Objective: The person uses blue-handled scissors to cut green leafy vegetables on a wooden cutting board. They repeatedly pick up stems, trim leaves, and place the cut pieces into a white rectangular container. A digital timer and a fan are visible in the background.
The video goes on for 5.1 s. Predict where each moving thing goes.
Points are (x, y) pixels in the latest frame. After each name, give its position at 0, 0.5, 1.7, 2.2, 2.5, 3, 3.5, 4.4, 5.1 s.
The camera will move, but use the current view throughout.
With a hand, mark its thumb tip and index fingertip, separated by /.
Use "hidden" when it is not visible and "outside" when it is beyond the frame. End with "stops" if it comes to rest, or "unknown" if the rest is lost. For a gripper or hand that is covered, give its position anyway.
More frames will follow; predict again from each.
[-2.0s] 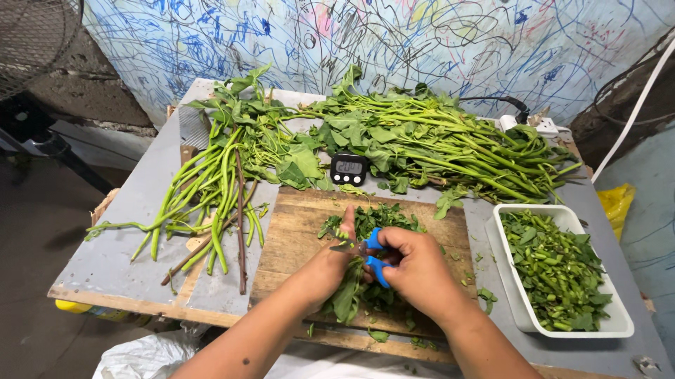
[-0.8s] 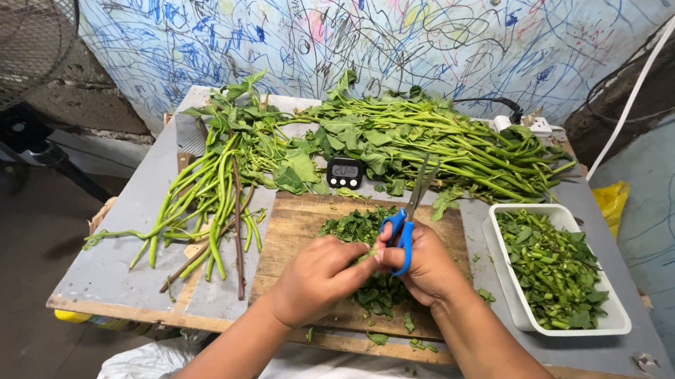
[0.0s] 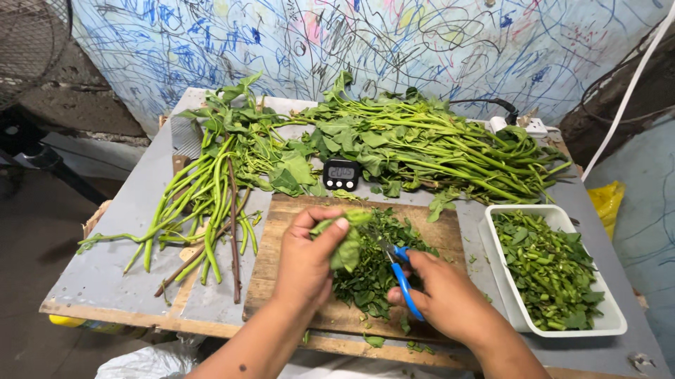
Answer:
blue-handled scissors: (393, 260) (383, 262) (383, 291) (381, 278) (387, 272) (388, 271) (391, 276) (394, 269) (389, 269)
small bunch of green leaves: (346, 240) (342, 257) (339, 283) (335, 269) (340, 263) (337, 257) (332, 249) (338, 242) (345, 248)
left hand: (344, 225)/(338, 216) (348, 242)/(344, 235) (353, 278)/(367, 271) (350, 252)/(340, 238) (350, 243)/(340, 235) (346, 247)/(343, 234) (337, 239)/(334, 224) (333, 229)/(329, 219) (334, 232)/(336, 231)
right hand: (388, 297)/(398, 260) (384, 297)/(395, 296) (402, 343)/(402, 320) (396, 315)/(396, 310) (394, 303)/(401, 307) (395, 305)/(405, 304) (394, 319)/(405, 300) (396, 306)/(406, 302) (391, 298)/(397, 300)

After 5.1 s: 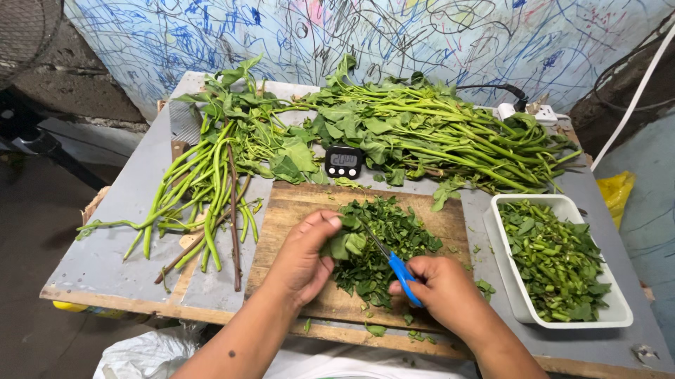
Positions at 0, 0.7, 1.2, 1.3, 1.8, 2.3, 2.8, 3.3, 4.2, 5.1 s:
small bunch of green leaves: (347, 238) (342, 233) (352, 240) (352, 244) (340, 225) (349, 237) (340, 219) (336, 236) (343, 240) (343, 239)
left hand: (336, 222)/(338, 221) (350, 239)/(344, 230) (353, 239)/(342, 226) (355, 244)/(346, 231) (331, 222)/(325, 210) (351, 236)/(343, 227) (338, 224)/(329, 216) (344, 237)/(337, 227) (349, 238)/(341, 231) (345, 230)/(338, 224)
right hand: (393, 288)/(399, 291) (389, 291)/(403, 288) (379, 303)/(398, 276) (379, 305)/(403, 281) (392, 286)/(398, 290) (378, 303)/(402, 286) (383, 302)/(403, 280) (382, 293)/(399, 296) (381, 298)/(398, 299) (386, 297)/(402, 301)

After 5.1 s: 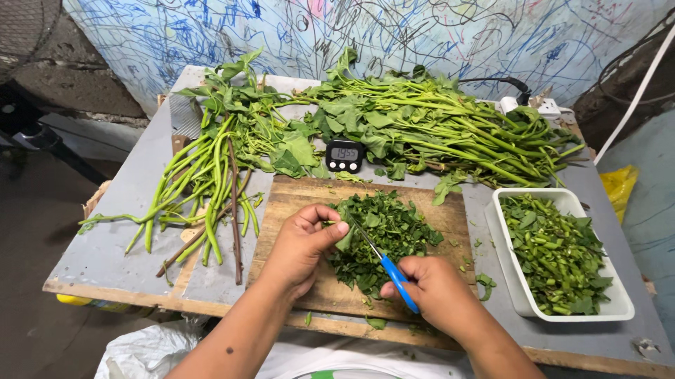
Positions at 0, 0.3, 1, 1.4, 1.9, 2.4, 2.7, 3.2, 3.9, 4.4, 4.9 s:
blue-handled scissors: (384, 260) (392, 261) (401, 258) (390, 260) (396, 253) (388, 258) (396, 252) (386, 256) (381, 256) (402, 243) (422, 246)
small bunch of green leaves: (342, 234) (331, 206) (336, 214) (355, 222) (357, 221) (361, 231) (349, 212) (366, 231) (360, 232) hidden hidden
left hand: (344, 225)/(337, 219) (328, 211)/(322, 204) (330, 212)/(327, 202) (352, 221)/(348, 212) (350, 221)/(348, 215) (356, 229)/(353, 223) (337, 212)/(334, 206) (357, 227)/(355, 223) (358, 227)/(354, 223) (339, 224)/(337, 216) (253, 135)/(262, 134)
right hand: (385, 292)/(401, 295) (390, 296)/(401, 296) (396, 289)/(403, 293) (384, 297)/(402, 288) (392, 282)/(403, 286) (384, 293)/(402, 285) (393, 282)/(406, 285) (382, 288)/(400, 285) (378, 288)/(396, 282) (400, 276)/(425, 268) (426, 265)/(456, 246)

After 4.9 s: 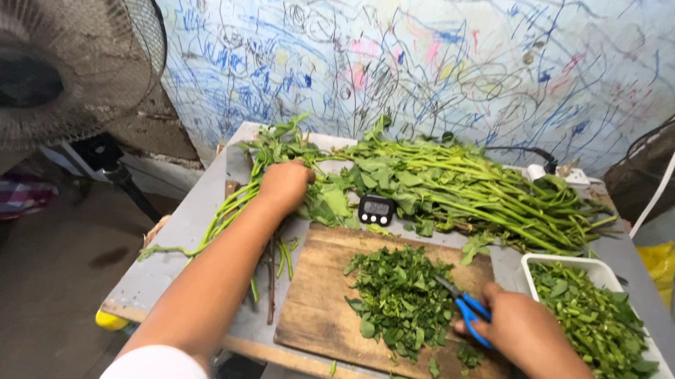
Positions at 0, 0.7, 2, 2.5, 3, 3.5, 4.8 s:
bunch of leaves with stems: hidden (304, 159) (356, 282) (351, 306) (341, 312) (317, 304) (348, 287)
left hand: (303, 184)/(310, 184) (309, 163)/(308, 160) (347, 254)/(352, 253) (339, 275)/(341, 275) (324, 282)/(326, 281) (310, 252)/(315, 253) (337, 254)/(341, 253)
right hand: (459, 326)/(490, 310) (450, 280)/(448, 247) (358, 263)/(363, 261) (393, 240)/(394, 237) (343, 282)/(338, 279) (381, 256)/(373, 250) (310, 164)/(300, 161)

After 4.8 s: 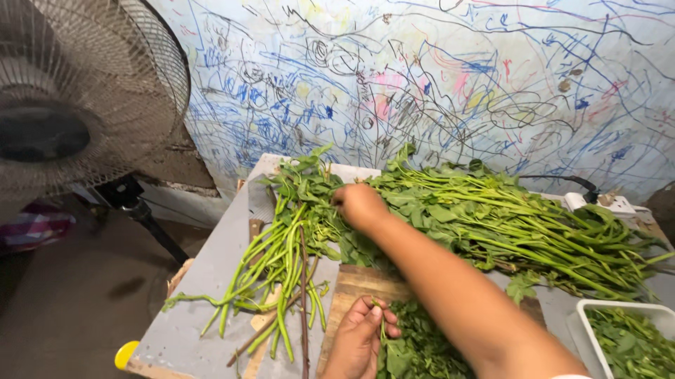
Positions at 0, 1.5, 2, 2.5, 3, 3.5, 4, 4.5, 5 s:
bunch of leaves with stems: (392, 347) (388, 350) (394, 364) (404, 374) (397, 371) (399, 372) (411, 373) (390, 365) (396, 377)
left hand: (378, 309)/(382, 307) (371, 304)/(375, 301) (373, 310)/(383, 313) (386, 315)/(399, 318) (381, 314)/(397, 315) (380, 317)/(396, 313) (375, 315)/(383, 314) (368, 307)/(378, 312) (371, 310)/(386, 313)
right hand: (342, 207)/(332, 203) (344, 208)/(337, 204) (356, 210)/(355, 204) (413, 355)/(410, 336) (440, 316)/(447, 318) (393, 331)/(402, 298) (392, 325)/(380, 280) (332, 216)/(334, 212) (416, 253)/(420, 256)

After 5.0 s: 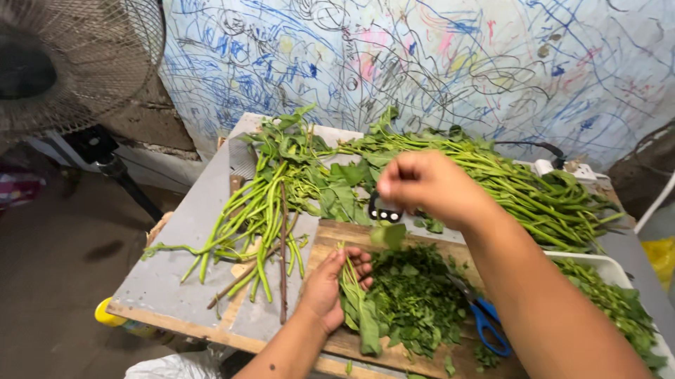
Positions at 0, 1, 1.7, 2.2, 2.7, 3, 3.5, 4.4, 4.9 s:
blue-handled scissors: (478, 307) (478, 307) (478, 307) (482, 309) (486, 322) (460, 328) (454, 325) (445, 326) (437, 324)
bunch of leaves with stems: (361, 307) (378, 348) (432, 313) (390, 305) (384, 304) (389, 312) (386, 312) (379, 311) (377, 325)
left hand: (341, 251)/(354, 253) (413, 285)/(427, 274) (414, 327)/(424, 305) (409, 286)/(401, 288) (403, 282)/(398, 285) (409, 291)/(404, 286) (404, 291)/(401, 290) (397, 272)/(399, 282) (403, 293)/(399, 299)
right hand: (381, 191)/(385, 194) (417, 306)/(412, 298) (452, 318)/(444, 313) (503, 337)/(512, 325) (509, 352)/(508, 344) (481, 370)/(477, 362) (467, 361)/(473, 361) (453, 361)/(453, 356) (447, 354)/(459, 360)

